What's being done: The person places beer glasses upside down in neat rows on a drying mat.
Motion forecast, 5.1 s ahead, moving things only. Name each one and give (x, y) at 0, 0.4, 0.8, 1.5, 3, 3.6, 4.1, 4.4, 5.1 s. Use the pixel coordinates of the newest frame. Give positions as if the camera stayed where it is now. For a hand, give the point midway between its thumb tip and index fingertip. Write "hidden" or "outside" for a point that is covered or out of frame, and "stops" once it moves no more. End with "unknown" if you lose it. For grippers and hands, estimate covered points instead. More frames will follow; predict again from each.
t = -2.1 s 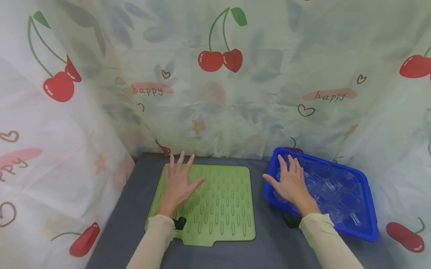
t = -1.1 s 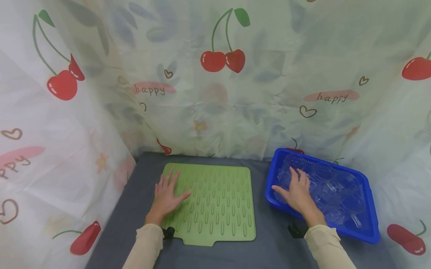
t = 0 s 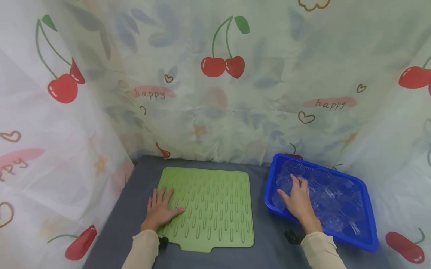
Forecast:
clear beer glass with handle: (286, 197) (285, 196) (286, 194) (287, 190) (265, 177) (252, 175) (240, 173) (233, 173) (219, 182)
right hand: (283, 180) (283, 179) (286, 177) (286, 171) (276, 167) (265, 166) (255, 165) (247, 166) (233, 174)

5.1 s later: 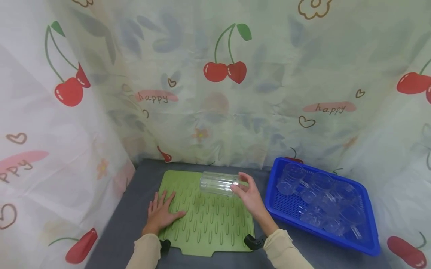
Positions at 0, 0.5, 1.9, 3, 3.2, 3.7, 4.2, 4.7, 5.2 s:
clear beer glass with handle: (221, 185) (212, 189) (208, 197) (204, 198) (204, 198) (204, 199) (202, 197) (200, 196) (193, 190)
right hand: (234, 177) (226, 181) (220, 187) (218, 189) (218, 189) (217, 191) (218, 193) (217, 197) (219, 193)

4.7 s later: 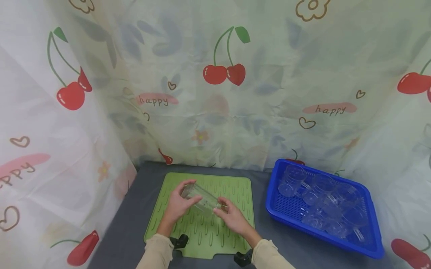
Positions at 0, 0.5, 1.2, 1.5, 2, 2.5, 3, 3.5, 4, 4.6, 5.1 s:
clear beer glass with handle: (201, 198) (194, 192) (186, 187) (183, 184) (181, 181) stops
left hand: (200, 186) (195, 181) (193, 178) (192, 176) (189, 172) (189, 171) (190, 168) (189, 167) (183, 169) (177, 179) (175, 187)
right hand: (217, 199) (219, 195) (227, 189) (231, 189) (232, 189) (234, 189) (237, 187) (238, 184) (240, 183) (246, 180) unknown

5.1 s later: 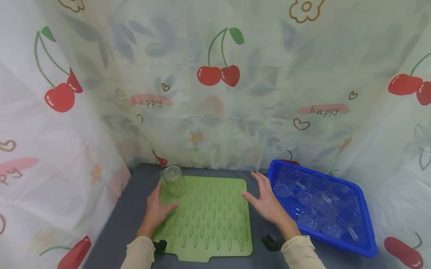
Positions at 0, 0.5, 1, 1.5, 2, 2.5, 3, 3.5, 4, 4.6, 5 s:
left hand: (170, 189) (172, 198) (175, 204) stops

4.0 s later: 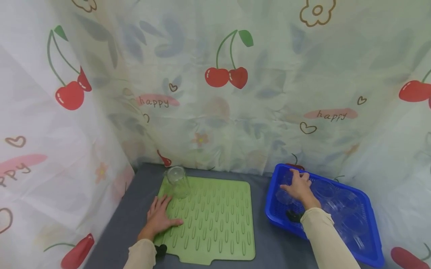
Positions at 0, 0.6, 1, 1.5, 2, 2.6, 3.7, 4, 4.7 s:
clear beer glass with handle: (288, 187) (288, 186) (290, 184) (286, 181) (278, 180) (265, 183) (244, 188) (239, 191) (229, 195)
right hand: (284, 175) (286, 173) (289, 173) (289, 172) (285, 172) (276, 174) (256, 181) (250, 183) (242, 185)

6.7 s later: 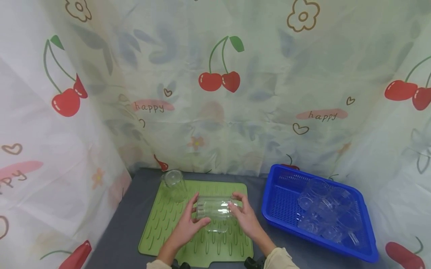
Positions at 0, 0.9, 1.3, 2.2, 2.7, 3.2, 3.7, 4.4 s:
clear beer glass with handle: (218, 208) (213, 210) (209, 209) (205, 200) (203, 193) (204, 188) stops
left hand: (205, 200) (205, 198) (205, 197) (204, 187) (208, 182) (211, 179) stops
right hand: (230, 195) (227, 197) (224, 202) (226, 204) (231, 200) (237, 197) (238, 198) (243, 195)

